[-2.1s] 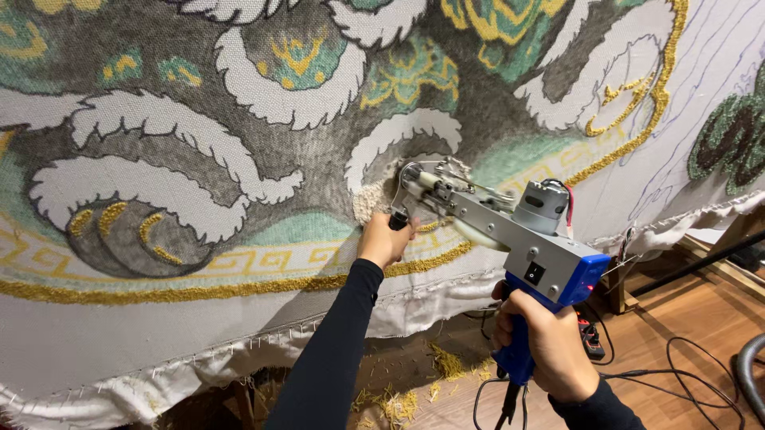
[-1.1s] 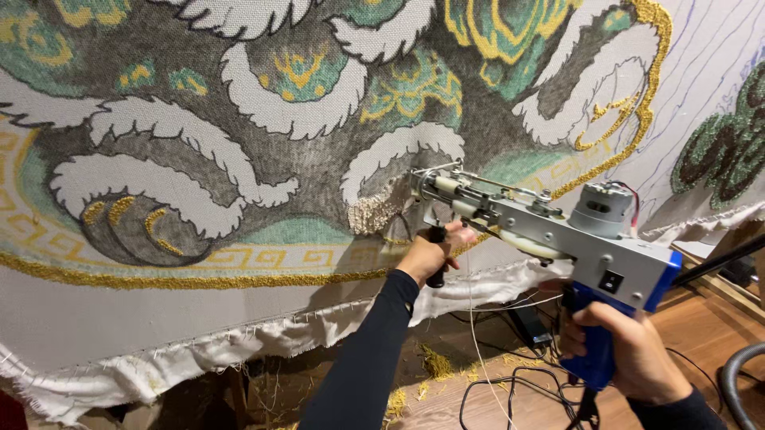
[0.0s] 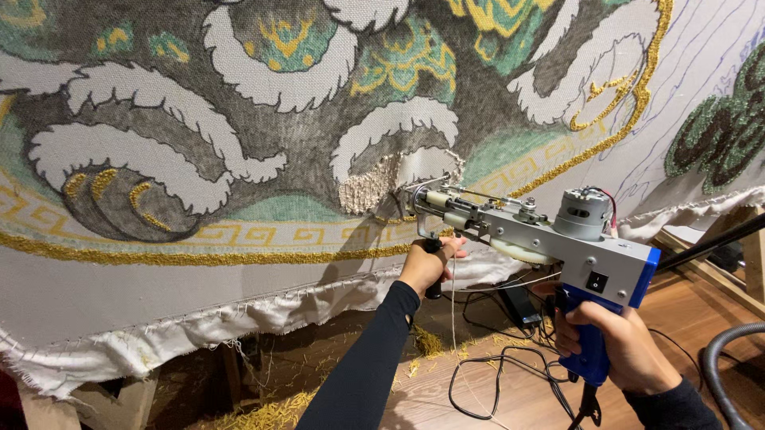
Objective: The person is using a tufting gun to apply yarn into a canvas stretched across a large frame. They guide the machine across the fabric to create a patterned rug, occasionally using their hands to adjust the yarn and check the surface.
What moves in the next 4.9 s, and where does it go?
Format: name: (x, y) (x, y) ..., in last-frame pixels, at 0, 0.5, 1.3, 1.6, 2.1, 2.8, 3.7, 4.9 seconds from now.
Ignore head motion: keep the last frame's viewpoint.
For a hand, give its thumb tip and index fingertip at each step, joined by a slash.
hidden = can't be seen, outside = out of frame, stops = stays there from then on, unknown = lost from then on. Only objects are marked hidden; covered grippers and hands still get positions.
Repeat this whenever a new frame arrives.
blue and silver tufting gun: (564, 248) (550, 246) (495, 249) (497, 242) (501, 233) (513, 226) (630, 241) (438, 303)
cream yarn strand: (453, 311) (449, 306) (439, 293) hidden hidden hidden (474, 302) (363, 331)
left hand: (455, 242)/(464, 240) (452, 239)/(453, 242) (409, 225)/(406, 238) (408, 220)/(402, 231) (410, 208)/(402, 221) (413, 197)/(403, 213) (484, 238)/(491, 237) (322, 283)/(330, 287)
right hand: (575, 313)/(565, 314) (554, 307)/(546, 305) (474, 297)/(470, 301) (471, 292)/(463, 292) (470, 284)/(462, 284) (477, 278)/(467, 274) (647, 309)/(594, 286) (393, 198)/(396, 203)

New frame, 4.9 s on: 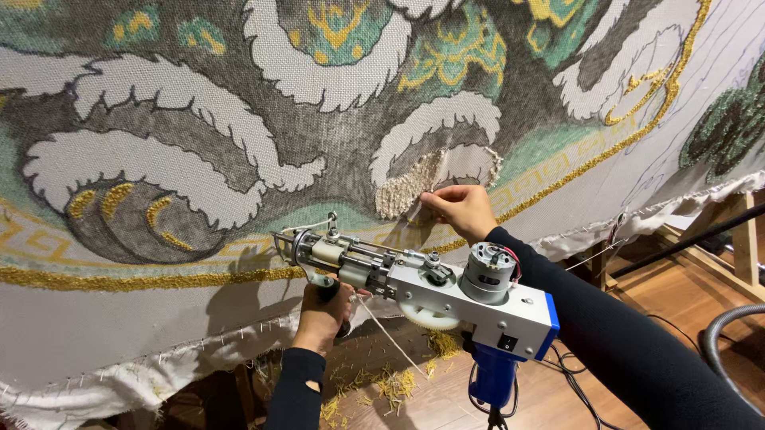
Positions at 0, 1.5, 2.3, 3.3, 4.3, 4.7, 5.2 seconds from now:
blue and silver tufting gun: (466, 305) (474, 291) (533, 267) (495, 299) (574, 242) (609, 254) (642, 268)
cream yarn strand: (388, 334) (392, 329) (427, 329) hidden (434, 357) (470, 423) (475, 349)
left hand: (342, 285)/(350, 289) (358, 274)/(363, 284) (402, 254)/(411, 264) (365, 273)/(362, 270) (443, 249)/(444, 244) (472, 257)/(474, 258) (500, 262)/(496, 270)
right hand: (426, 197)/(426, 201) (422, 233)/(423, 233) (436, 363)/(431, 368) unknown

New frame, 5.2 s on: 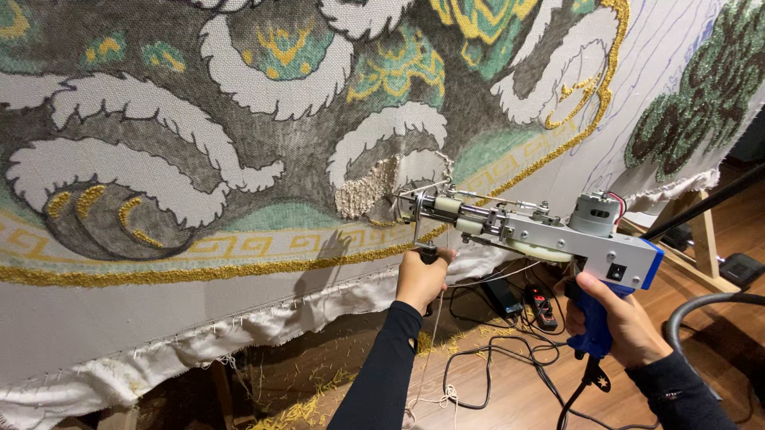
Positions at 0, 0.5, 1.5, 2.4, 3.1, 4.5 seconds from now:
blue and silver tufting gun: (574, 245) (567, 249) (547, 246) (552, 247) (542, 240) (542, 242)
cream yarn strand: (434, 334) (430, 324) (427, 324) (429, 323) (422, 320) (423, 319)
left hand: (451, 251)/(450, 260) (451, 245)/(449, 251) (439, 243)/(440, 250) (441, 249)/(443, 253) (432, 245)/(437, 249) (438, 248)/(434, 256)
right hand: (582, 279)/(577, 293) (569, 284)/(567, 294) (546, 280)/(541, 292) (552, 280)/(554, 291) (537, 272)/(537, 284) (539, 273)/(534, 286)

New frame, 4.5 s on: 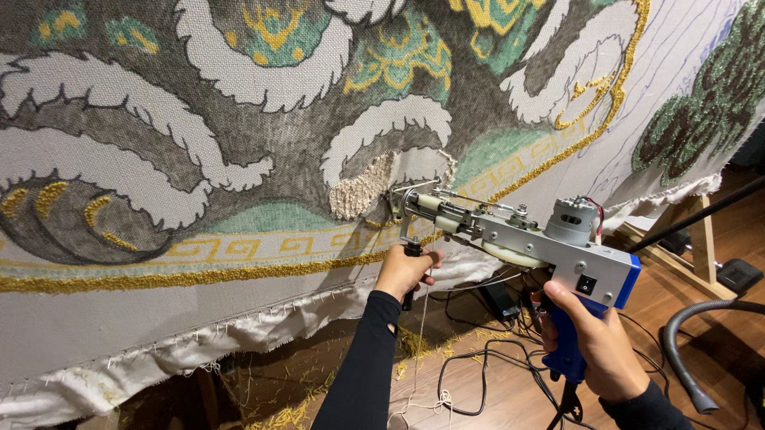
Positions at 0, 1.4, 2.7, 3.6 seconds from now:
blue and silver tufting gun: (553, 251) (563, 253) (546, 246) (489, 269)
cream yarn strand: (422, 328) (426, 330) (422, 323) (395, 334)
left hand: (440, 253)/(435, 261) (448, 257)/(439, 266) (430, 243)/(430, 252) (368, 244)/(346, 238)
right hand: (552, 287)/(545, 299) (565, 287)/(563, 299) (543, 282)/(541, 298) (469, 318)/(470, 322)

